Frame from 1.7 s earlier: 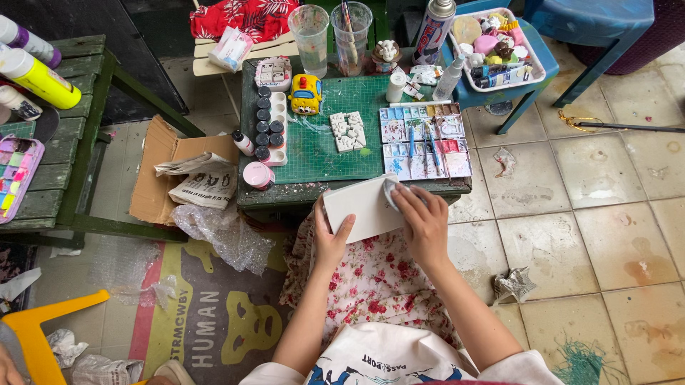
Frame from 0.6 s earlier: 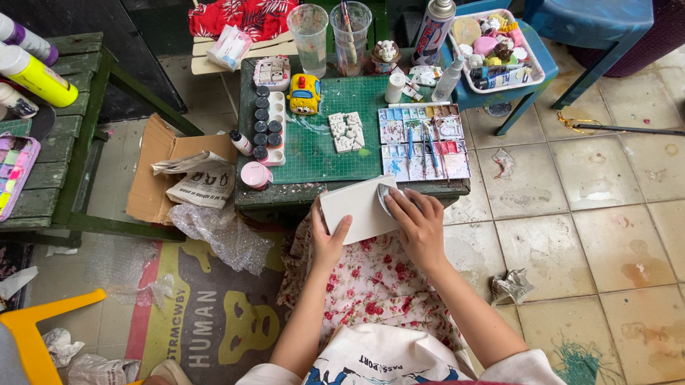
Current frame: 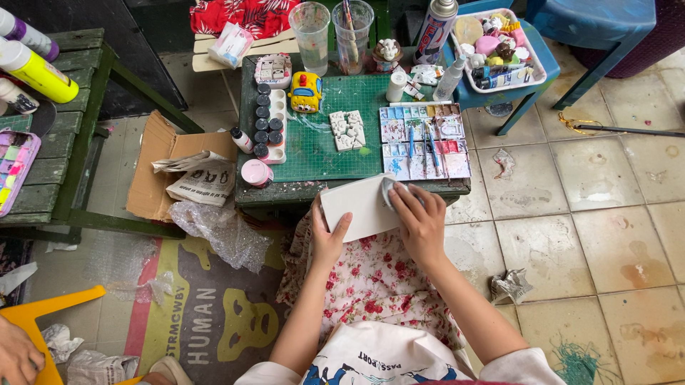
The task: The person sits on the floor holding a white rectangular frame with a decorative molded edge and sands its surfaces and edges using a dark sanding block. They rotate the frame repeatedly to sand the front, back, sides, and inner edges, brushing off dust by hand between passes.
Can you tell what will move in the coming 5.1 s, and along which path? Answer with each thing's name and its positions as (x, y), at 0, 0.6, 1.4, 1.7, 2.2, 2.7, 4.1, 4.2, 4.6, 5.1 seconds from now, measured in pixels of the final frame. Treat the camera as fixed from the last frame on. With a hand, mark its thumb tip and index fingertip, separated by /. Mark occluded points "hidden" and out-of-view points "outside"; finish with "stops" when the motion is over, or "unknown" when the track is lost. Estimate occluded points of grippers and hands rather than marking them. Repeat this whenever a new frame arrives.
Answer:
dark gray sandpaper piece: (390, 194) (401, 193) (394, 198) (392, 191) (375, 192) (358, 210) (343, 202) (332, 212) (347, 200) (369, 193)
left hand: (351, 209)/(326, 184) (352, 209)/(326, 183) (351, 209)/(327, 183) (351, 208)/(326, 183) (351, 209)/(328, 184) (325, 204)/(328, 183) stops
right hand: (401, 206)/(391, 185) (403, 204)/(394, 186) (400, 206)/(390, 188) (392, 202)/(379, 183) (389, 214)/(375, 189) (374, 221)/(363, 198) (356, 220)/(336, 199) (355, 222)/(331, 201) (362, 219)/(343, 199) (372, 211)/(356, 192)

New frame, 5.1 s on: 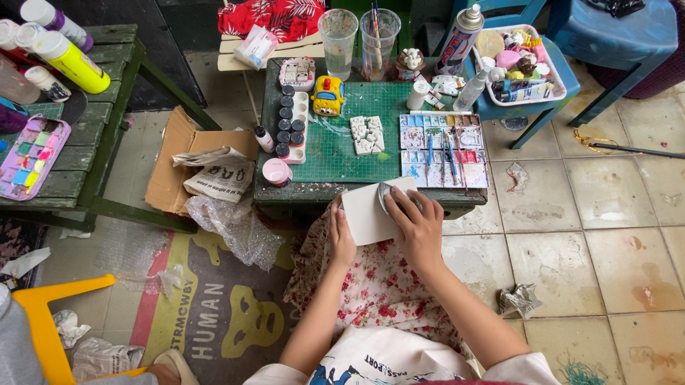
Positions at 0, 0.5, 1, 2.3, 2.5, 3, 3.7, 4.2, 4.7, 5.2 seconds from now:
dark gray sandpaper piece: (385, 198) (398, 200) (401, 207) (412, 227) (412, 230) (402, 222) stops
right hand: (387, 216)/(373, 196) (399, 215)/(387, 193) (404, 219)/(393, 200) (419, 241)/(408, 219) (421, 244)/(411, 222) (413, 231)/(401, 213) (414, 233)/(401, 212) (406, 231)/(396, 212) (413, 233)/(401, 211) (417, 236)/(400, 213)

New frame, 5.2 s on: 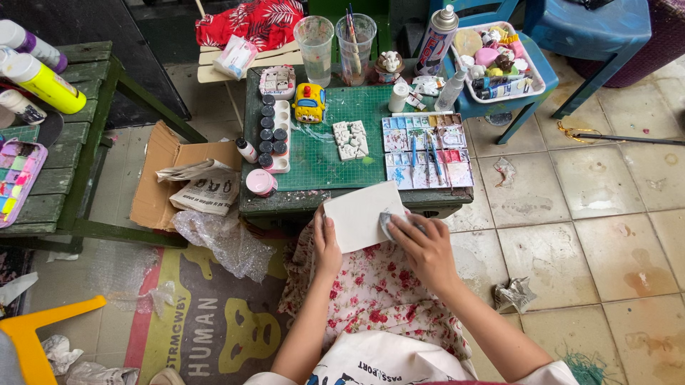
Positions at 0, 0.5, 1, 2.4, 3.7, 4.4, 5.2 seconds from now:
white rectangular molded frame: (365, 216) (365, 216) (365, 217) (364, 214) (394, 216) (393, 206) (380, 199)
dark gray sandpaper piece: (387, 226) (389, 226) (386, 223) (387, 283) stops
left hand: (327, 212)/(327, 193) (328, 211)/(328, 193) (329, 212)/(328, 193) (329, 209)/(329, 192) (364, 224)/(355, 199) (345, 198)/(328, 173) (342, 196)/(376, 181)
right hand: (407, 238)/(388, 216) (407, 240)/(390, 219) (404, 238)/(383, 216) (374, 287)/(361, 238) (405, 227)/(429, 180) (426, 208)/(418, 192) (421, 214)/(397, 203)

